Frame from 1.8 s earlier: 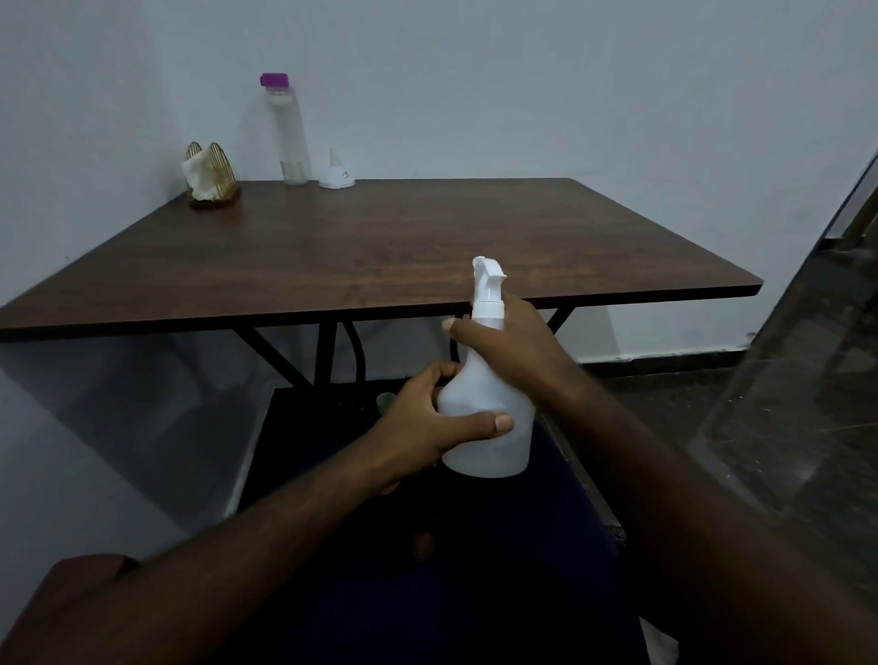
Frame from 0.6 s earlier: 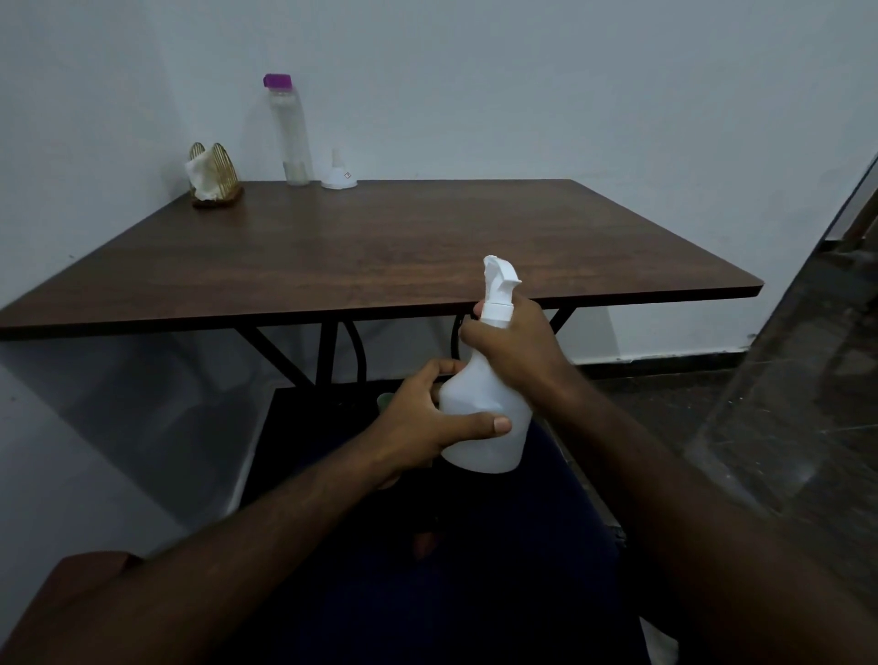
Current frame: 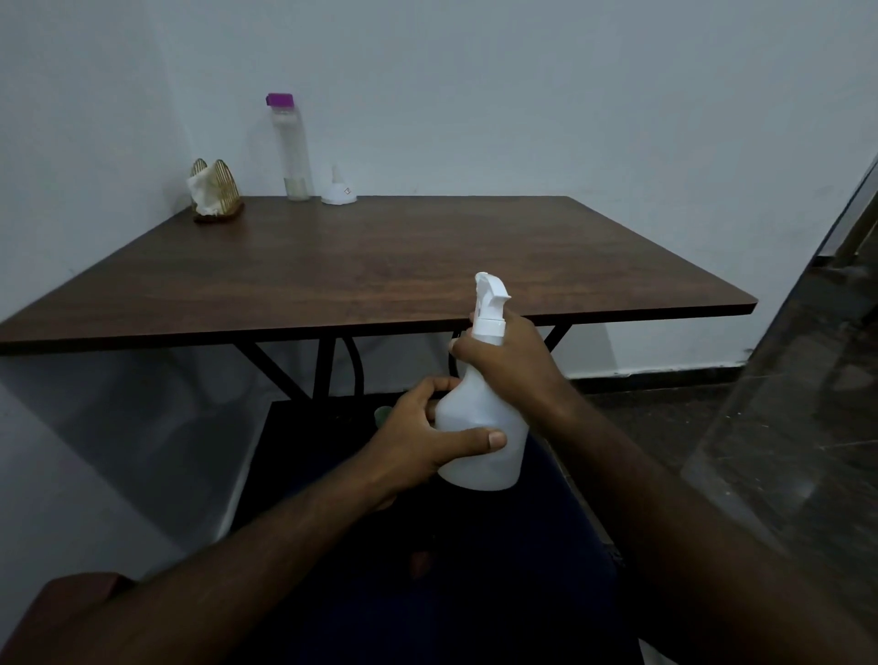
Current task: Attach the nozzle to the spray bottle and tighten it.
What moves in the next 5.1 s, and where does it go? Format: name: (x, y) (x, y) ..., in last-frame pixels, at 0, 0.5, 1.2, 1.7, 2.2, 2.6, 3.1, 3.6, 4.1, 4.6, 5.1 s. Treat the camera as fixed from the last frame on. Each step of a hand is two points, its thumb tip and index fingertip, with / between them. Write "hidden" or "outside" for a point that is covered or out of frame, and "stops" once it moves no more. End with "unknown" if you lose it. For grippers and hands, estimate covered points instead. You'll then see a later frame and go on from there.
white spray bottle: (481, 404) (484, 407) (474, 366) (416, 213) (371, 218) (345, 211) (339, 212) (362, 172) (386, 153) (392, 158) (394, 159)
left hand: (500, 440)/(472, 386) (500, 442)/(473, 390) (493, 399)/(461, 348) (452, 270)/(393, 216) (396, 272)/(357, 218) (367, 257)/(320, 215) (353, 272)/(329, 226) (381, 224)/(366, 189) (397, 193)/(375, 190) (388, 189)/(379, 193) (388, 189)/(381, 194)
right hand: (455, 345)/(470, 347) (464, 346)/(478, 346) (437, 291)/(459, 289) (370, 222)/(393, 231) (346, 228)/(357, 221) (326, 222)/(354, 209) (326, 255)/(337, 219) (354, 213)/(363, 186) (378, 180)/(387, 164) (385, 187)/(397, 163) (387, 190)/(406, 162)

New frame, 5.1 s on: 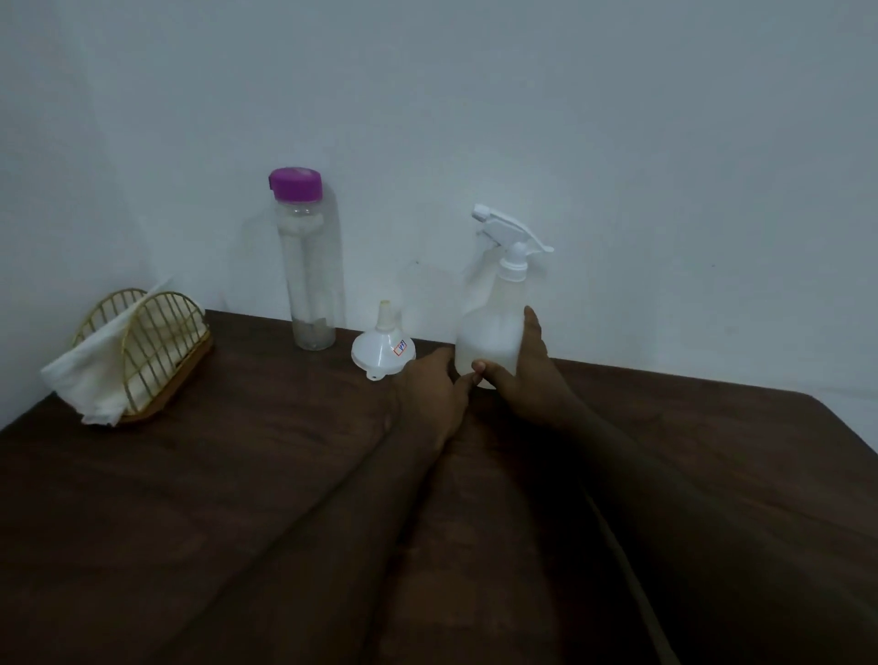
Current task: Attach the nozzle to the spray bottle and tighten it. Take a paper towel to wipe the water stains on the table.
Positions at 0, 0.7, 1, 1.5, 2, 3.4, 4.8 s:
white paper towel: hidden hidden hidden hidden (66, 377) (51, 390) (43, 394)
left hand: (476, 364)/(460, 360) (461, 435)/(450, 434) (330, 461)/(321, 488) (2, 417)/outside (60, 369)/(53, 376) (48, 374)/(28, 359) (17, 371)/(38, 366)
right hand: (474, 365)/(519, 305) (457, 485)/(452, 426) (314, 502)/(323, 492) (55, 458)/(74, 454) (99, 375)/(115, 378) (100, 365)/(106, 368) (97, 362)/(87, 381)

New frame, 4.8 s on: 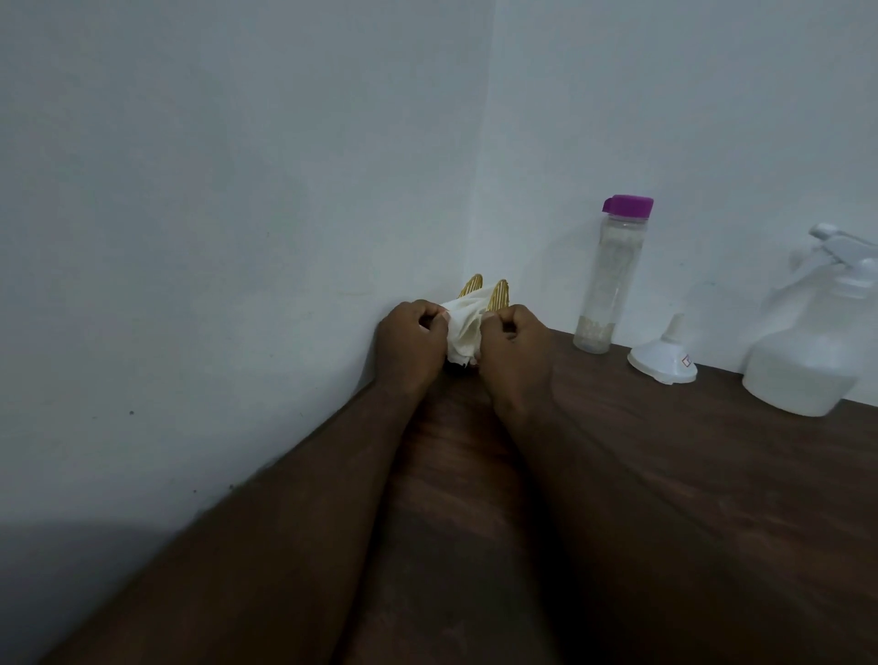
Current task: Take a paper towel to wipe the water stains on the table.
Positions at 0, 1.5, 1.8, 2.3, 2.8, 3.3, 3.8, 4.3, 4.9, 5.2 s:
white paper towel: (465, 328) outside outside outside hidden hidden hidden hidden outside outside
left hand: (438, 313)/(441, 315) (871, 447)/(846, 452) outside outside outside outside outside outside outside outside
right hand: (493, 314)/(484, 326) outside outside outside unknown

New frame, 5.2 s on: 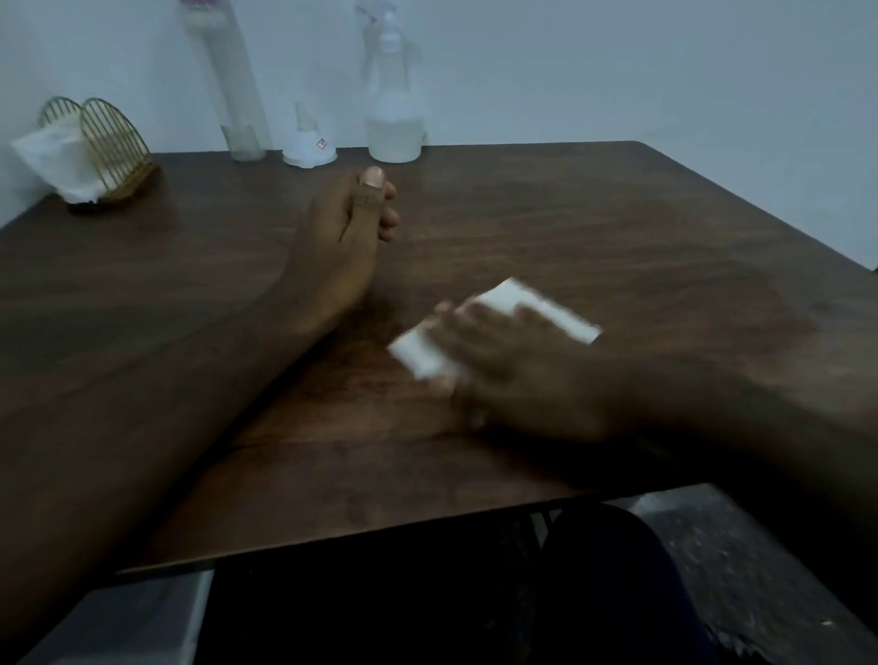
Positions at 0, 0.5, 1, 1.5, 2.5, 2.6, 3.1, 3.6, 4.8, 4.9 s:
white paper towel: (491, 339) (514, 294) (607, 410) (586, 328) (528, 220) (473, 239) (411, 225) (394, 199) (463, 233) (544, 216)
left hand: (371, 170)/(395, 196) (401, 173)/(412, 206) (464, 211)/(476, 228) (404, 173)/(418, 202) (350, 160)/(360, 202) (344, 157)/(353, 199) (343, 156)/(354, 180) (346, 187)/(359, 200) (371, 173)/(379, 208) (385, 179)/(389, 211)
right hand: (437, 377)/(425, 308) (432, 316)/(446, 267) (554, 477)/(522, 367) (557, 326)/(518, 283) (469, 216)/(485, 202) (399, 260)/(407, 234) (339, 255)/(341, 232) (336, 231)/(338, 208) (414, 246)/(410, 228) (488, 221)/(494, 207)

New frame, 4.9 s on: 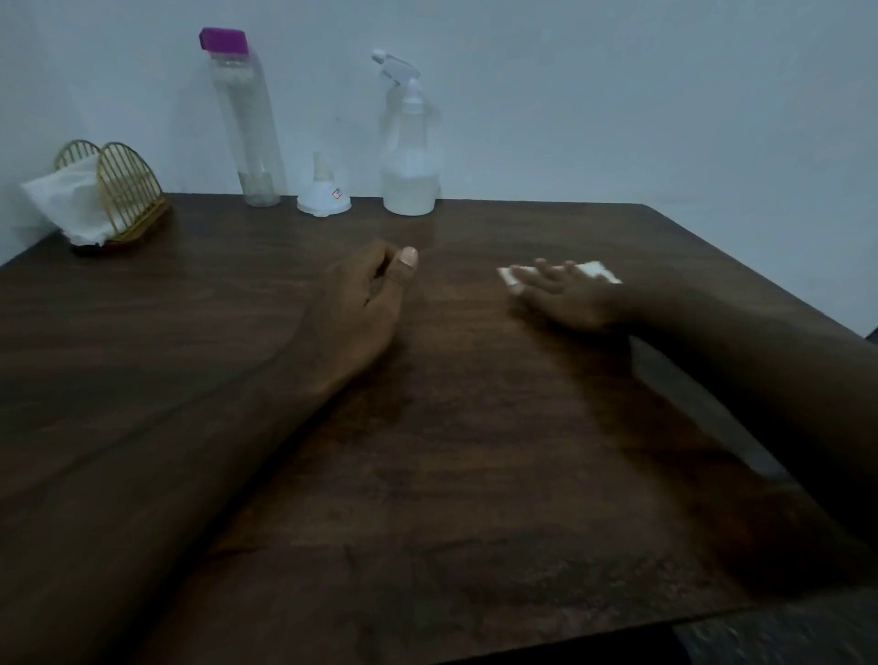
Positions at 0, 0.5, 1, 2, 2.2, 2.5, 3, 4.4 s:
white paper towel: (560, 280) (631, 274) (398, 263) (396, 438) (564, 546) (735, 592) (574, 391) (539, 261)
left hand: (409, 246)/(409, 274) (412, 260)/(416, 281) (316, 213)/(334, 229) (368, 251)/(379, 263) (383, 258)/(388, 264) (416, 269)/(412, 257) (409, 262)/(405, 254) (422, 253)/(411, 243)
right hand: (508, 286)/(509, 268) (580, 267)/(585, 257) (341, 284)/(346, 261) (281, 518)/(290, 418) outside/(450, 512) outside/(594, 560) (610, 299)/(593, 321) (486, 244)/(519, 241)

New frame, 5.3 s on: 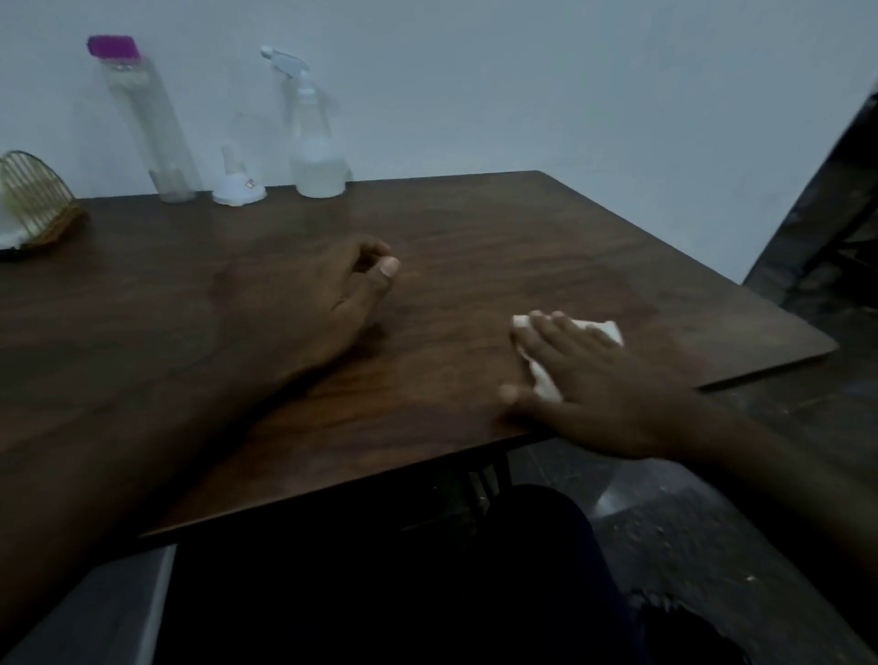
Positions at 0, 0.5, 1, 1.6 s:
white paper towel: (567, 351) (447, 502) (775, 555) (769, 614)
left hand: (392, 252)/(392, 244) (607, 303)/(609, 330) (750, 515)/(763, 545) (727, 552)/(724, 567)
right hand: (504, 391)/(512, 317) (456, 515)/(410, 484) (784, 497)/(731, 505) (814, 603)/(792, 597)

